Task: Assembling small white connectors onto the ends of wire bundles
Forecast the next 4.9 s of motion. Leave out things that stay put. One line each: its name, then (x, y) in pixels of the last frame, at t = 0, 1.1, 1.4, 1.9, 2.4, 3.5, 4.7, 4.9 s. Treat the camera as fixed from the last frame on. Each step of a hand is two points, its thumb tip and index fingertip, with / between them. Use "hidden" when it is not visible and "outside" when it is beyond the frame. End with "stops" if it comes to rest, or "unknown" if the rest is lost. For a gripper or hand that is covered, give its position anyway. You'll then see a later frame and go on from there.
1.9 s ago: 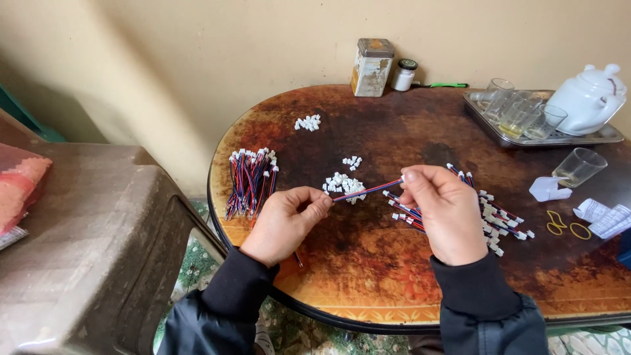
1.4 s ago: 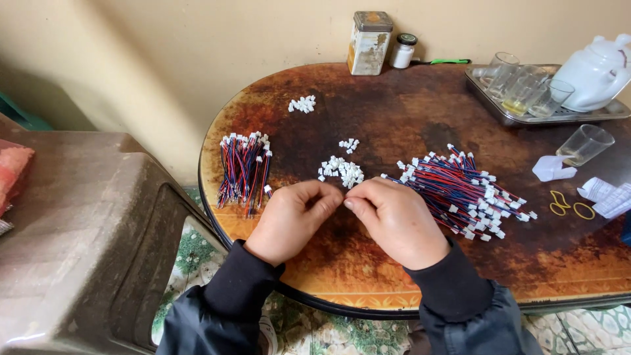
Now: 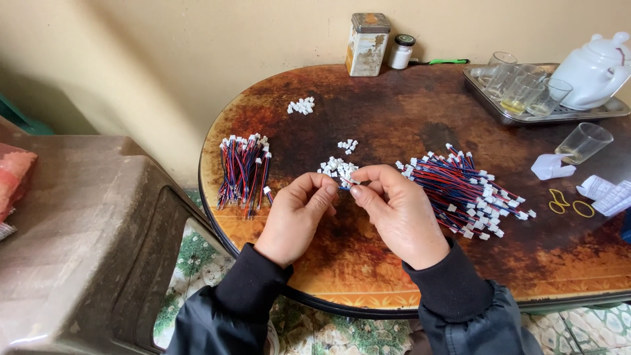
red, blue and black wire bundle: (344, 188) (374, 204) (360, 211) (346, 214) stops
small white connector: hidden hidden (333, 178) (332, 200) (336, 202) (340, 206) stops
left hand: (334, 186)/(338, 192) (319, 180)/(316, 178) (331, 173)/(334, 177) (326, 192)/(337, 193) (329, 194)/(339, 195) (336, 197)/(342, 197) stops
right hand: (355, 188)/(350, 180) (383, 197)/(379, 198) (367, 205)/(362, 208) (349, 208)/(347, 212) (353, 207)/(352, 212) stops

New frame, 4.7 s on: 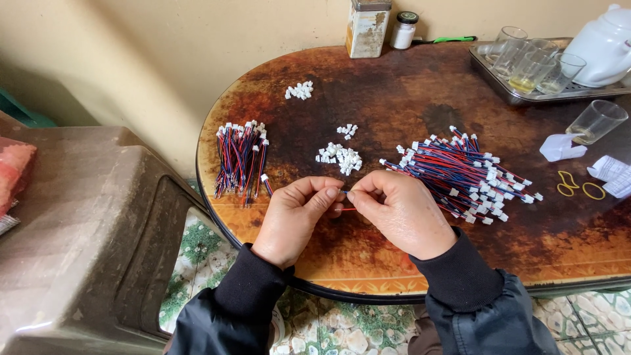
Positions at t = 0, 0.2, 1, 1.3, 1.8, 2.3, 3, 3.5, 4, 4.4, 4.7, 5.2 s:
red, blue and black wire bundle: (347, 200) (347, 200) (347, 197) (347, 196) (349, 199) (348, 201) (346, 206) (344, 213) (340, 193) (342, 192) stops
right hand: (355, 196)/(353, 200) (353, 194)/(352, 198) (354, 191)/(351, 197) (353, 189)/(350, 196) (352, 191)/(352, 199) (354, 194)/(352, 202) (354, 199)/(354, 206) (350, 198)/(349, 203) (345, 203)/(343, 203) (345, 206)/(347, 206) (351, 202)/(354, 205) (351, 192)/(357, 198)

